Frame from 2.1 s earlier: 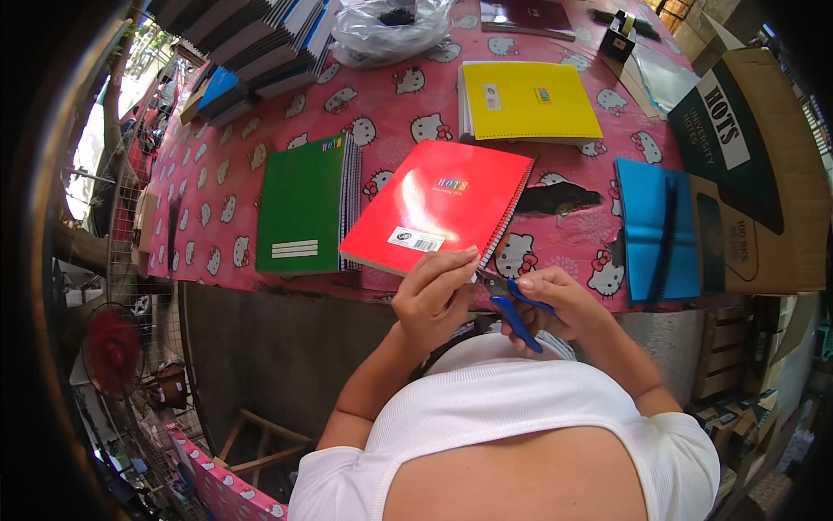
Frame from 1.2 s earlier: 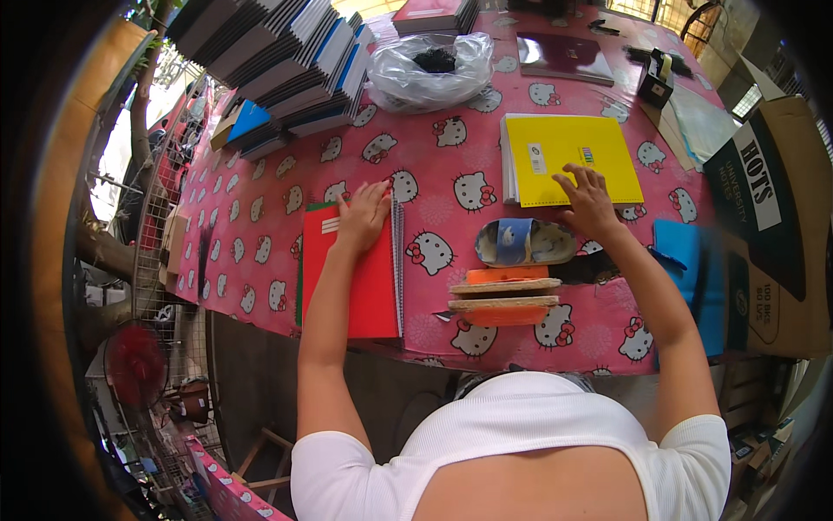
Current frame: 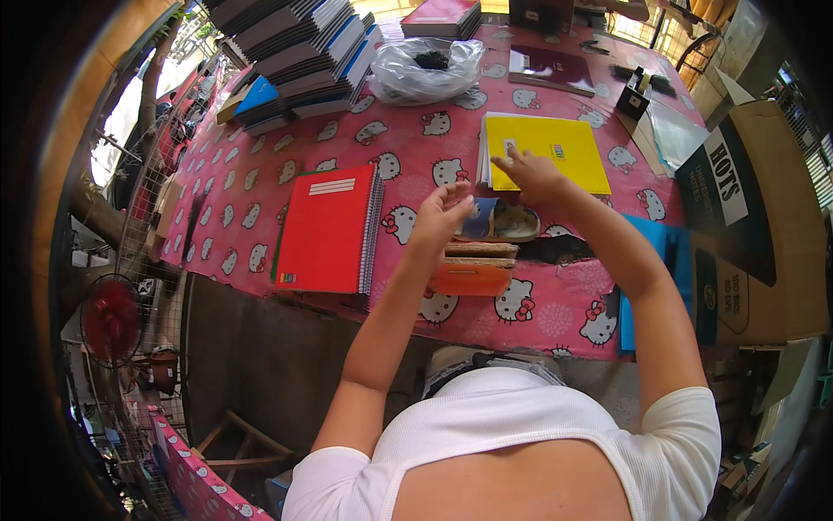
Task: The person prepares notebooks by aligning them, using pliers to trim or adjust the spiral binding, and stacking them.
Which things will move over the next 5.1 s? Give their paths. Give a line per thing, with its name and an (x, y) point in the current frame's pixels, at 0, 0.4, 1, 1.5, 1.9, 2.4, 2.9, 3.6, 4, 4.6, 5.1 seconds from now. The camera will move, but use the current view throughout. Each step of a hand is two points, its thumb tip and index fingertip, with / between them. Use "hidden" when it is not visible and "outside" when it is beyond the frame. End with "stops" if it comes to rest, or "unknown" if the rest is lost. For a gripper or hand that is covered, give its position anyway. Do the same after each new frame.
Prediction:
yellow notebook: (549, 154) (550, 149) (551, 145) (555, 147) (556, 117) (507, 192) (466, 233) (495, 256) (498, 256) (468, 263) (463, 266)
left hand: (471, 200)/(465, 186) (473, 152)/(466, 147) (493, 154)/(498, 154) (506, 146)/(486, 124) (505, 105)/(500, 96) (439, 190)/(431, 172) (401, 237)/(382, 209) (526, 251)/(529, 242) (536, 255)/(537, 239) (522, 306)/(527, 290) (519, 316)/(522, 298)
right hand: (515, 190)/(495, 163) (509, 180)/(489, 172) (515, 173)/(502, 155) (558, 106)/(550, 86) (600, 147)/(619, 113) (559, 230)/(561, 215) (526, 253)/(528, 240) (671, 254)/(676, 257) (674, 249)/(674, 250) (565, 303)/(560, 286) (561, 323)/(554, 312)

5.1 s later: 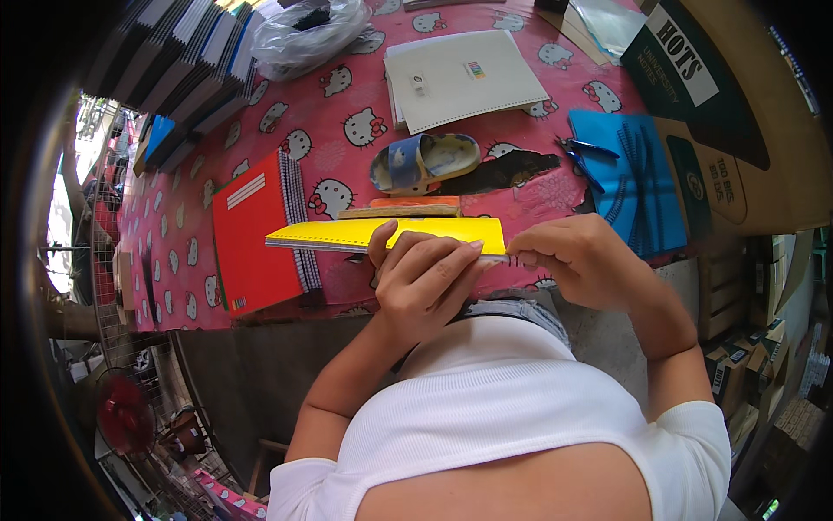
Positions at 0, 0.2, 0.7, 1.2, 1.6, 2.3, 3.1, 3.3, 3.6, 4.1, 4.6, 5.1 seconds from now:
yellow notebook: (385, 236) (385, 217) (377, 216) (384, 224) (373, 218) (390, 215) (380, 221) (386, 215) (377, 210) (273, 229) (346, 209) (322, 215)
blue-handled pliers: (582, 155) (582, 155) (582, 155) (582, 155) (582, 155) hidden hidden hidden hidden (589, 151) (506, 263) (487, 242)
blue slipper: (424, 163) (424, 163) (424, 163) (422, 159) (528, 171) (460, 148) (407, 142) (391, 139) (366, 132) (402, 159) stops
black spiral coil: (523, 255) (541, 216) (526, 209) (540, 222) (515, 209) (498, 205) (412, 207) (408, 201) (371, 198) (234, 223) (406, 198) (356, 191)
left hand: (478, 268)/(472, 249) (478, 225)/(468, 205) (478, 226)/(467, 197) (478, 240)/(459, 218) (465, 218)/(442, 208) (417, 215)/(387, 197) (353, 202)/(312, 187) (343, 203)/(308, 185) (315, 202)/(286, 184) (270, 218)/(248, 208) (419, 268)/(409, 260) (344, 250)/(335, 266)
right hand: (530, 263)/(517, 254) (527, 218)/(524, 197) (512, 231)/(511, 203) (449, 176)/(451, 146) (521, 171)/(507, 133) (485, 156)/(471, 132) (428, 174)/(394, 140) (395, 167)/(364, 135) (386, 151)/(360, 124) (577, 159)/(590, 131) (499, 278)/(490, 238) (494, 231)/(484, 224)

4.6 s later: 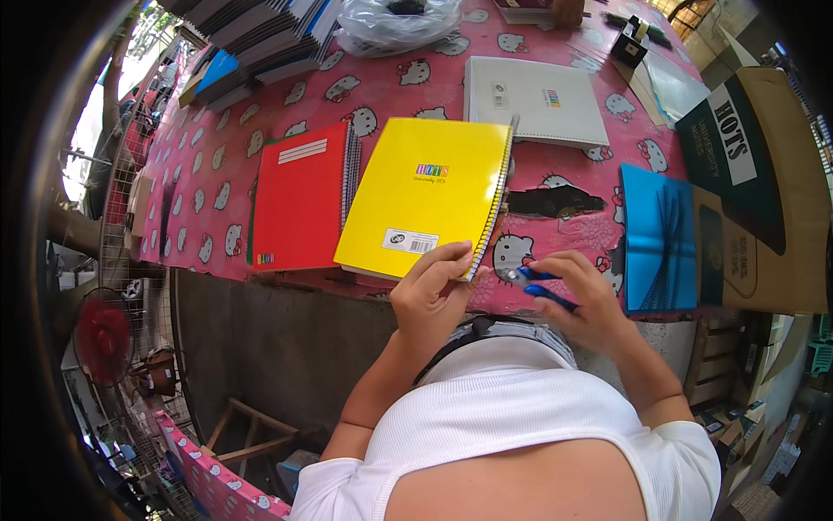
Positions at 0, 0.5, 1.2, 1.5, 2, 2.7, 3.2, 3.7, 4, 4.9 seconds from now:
yellow notebook: (427, 195) (416, 193) (307, 202) (296, 206) (295, 196) stops
white notebook: (536, 100) (536, 100) (536, 100) (536, 100) (535, 103) (507, 108) (443, 191) (448, 201) (438, 203) (454, 193)
blue-handled pliers: (540, 285) (523, 265) hidden hidden hidden hidden (635, 198) stops
black spiral coil: (496, 202) (468, 182) (258, 200) stops
left hand: (472, 269)/(468, 259) (414, 233)/(403, 245) (249, 260)/(251, 254) (237, 267)/(245, 258) (477, 232)/(461, 179) (435, 129)/(423, 116) (387, 204)/(351, 176) (537, 267)/(427, 137) (678, 516)/(788, 427) (523, 200)/(530, 186)
right hand: (539, 296)/(542, 258) (545, 253)/(535, 245) (359, 105)/(361, 99) (343, 130)/(343, 113) (489, 133)/(483, 117) (582, 130)/(610, 90) (515, 217)/(516, 193) (516, 227)/(525, 213) (502, 230)/(510, 210) (684, 194)/(687, 181)

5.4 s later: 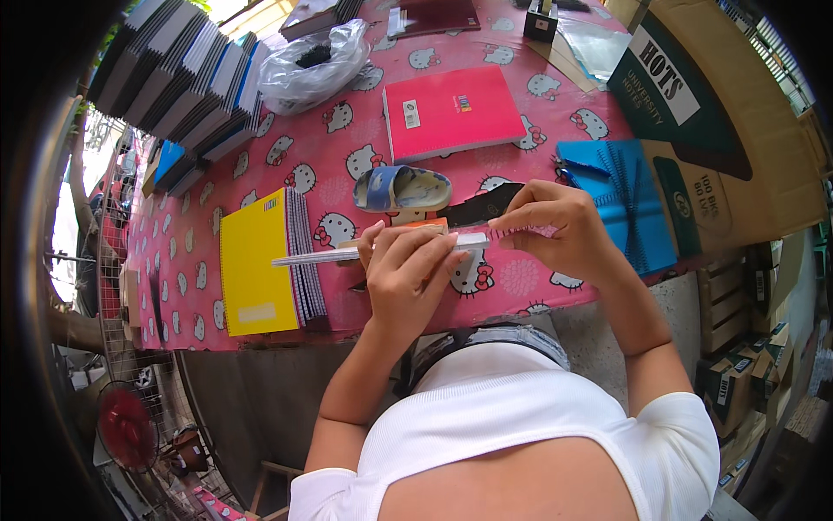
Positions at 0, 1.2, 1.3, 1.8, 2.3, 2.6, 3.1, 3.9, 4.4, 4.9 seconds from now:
white notebook: (380, 250) (377, 252) (377, 245) (369, 246) (367, 248) (360, 251) (366, 258) (370, 240) (374, 248) (373, 251)
blue slipper: (404, 189) (404, 189) (404, 189) (404, 189) (404, 189) (404, 189) (400, 181) (458, 173) (467, 153) (417, 186)
black spiral coil: (527, 232) (509, 231) (513, 222) (501, 221) (502, 226) (490, 225) (524, 242) (520, 200) (498, 208) (496, 205)
left hand: (458, 257)/(449, 243) (459, 249)/(449, 226) (453, 243)/(445, 220) (451, 238)/(449, 220) (463, 244)/(451, 229) (467, 241)/(453, 220) (461, 248)/(432, 227) (441, 227)/(420, 208) (426, 239)/(397, 223) (387, 238)/(360, 228)
right hand: (505, 246)/(494, 226) (500, 245)/(493, 227) (496, 237)/(491, 213) (492, 224)/(485, 212) (495, 234)/(486, 216) (485, 232)/(480, 217) (430, 206)/(429, 181) (503, 189)/(479, 165) (479, 193)/(456, 168) (458, 188)/(436, 168)

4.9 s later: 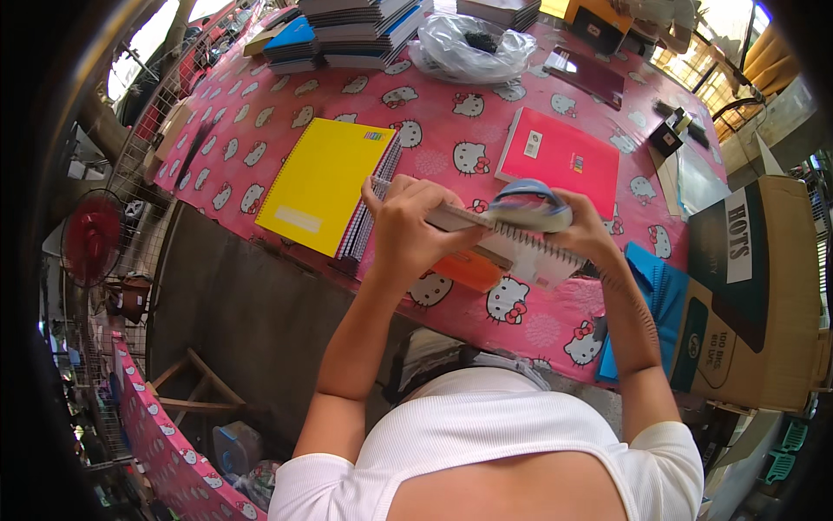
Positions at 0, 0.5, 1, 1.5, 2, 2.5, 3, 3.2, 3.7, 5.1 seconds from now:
white notebook: (479, 237) (494, 238) (493, 235) (491, 237) (490, 236) (471, 237) (462, 234) (506, 237) (497, 227) (491, 215)
blue slipper: (527, 208) (568, 214) (505, 192) (495, 190) (491, 158) (495, 184) (463, 176) (490, 185) (480, 189) (480, 189)
black spiral coil: (579, 262) (575, 264) (563, 257) (549, 250) (528, 239) (505, 255) (486, 243) (518, 233) (520, 234) (535, 220)
left hand: (477, 233)/(460, 210) (496, 241)/(479, 219) (468, 223)/(439, 191) (454, 220)/(423, 193) (420, 202)/(405, 177) (416, 204)/(409, 179) (412, 208)/(407, 182) (418, 212)/(415, 186) (447, 225)/(418, 190) (514, 250)/(507, 226)
right hand: (543, 229)/(535, 202) (563, 238)/(552, 199) (530, 226)/(514, 193) (513, 214)/(499, 184) (491, 203)/(474, 168) (481, 209)/(470, 177) (476, 209)/(471, 183) (510, 222)/(513, 195) (621, 281)/(639, 268) (606, 277)/(621, 263)

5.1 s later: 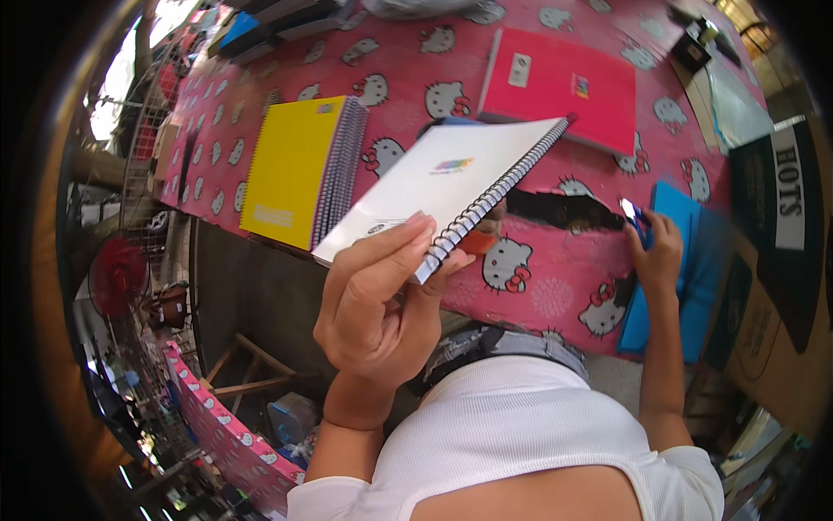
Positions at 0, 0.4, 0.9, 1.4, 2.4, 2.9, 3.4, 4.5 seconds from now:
white notebook: (442, 193) (299, 226) (180, 142) (276, 192) (222, 286) stops
pink notebook: (562, 89) (562, 89) (562, 89) (562, 89) (562, 89) (562, 89) (548, 80) (515, 183)
black spiral coil: (497, 193) (431, 179) (288, 123) (345, 182) (282, 240) stops
left hand: (450, 254)/(421, 236) (446, 220)/(408, 200) (219, 242)/(227, 236) (246, 208)/(259, 193) (175, 499)/(127, 458) outside (647, 312)/(648, 263) (456, 212)/(436, 222)
right hand: (626, 232)/(644, 214) (487, 213)/(477, 148) outside (363, 85)/(369, 83) (522, 71)/(519, 59) (513, 105)/(492, 90) (514, 98)/(489, 82) (583, 143)/(574, 107)

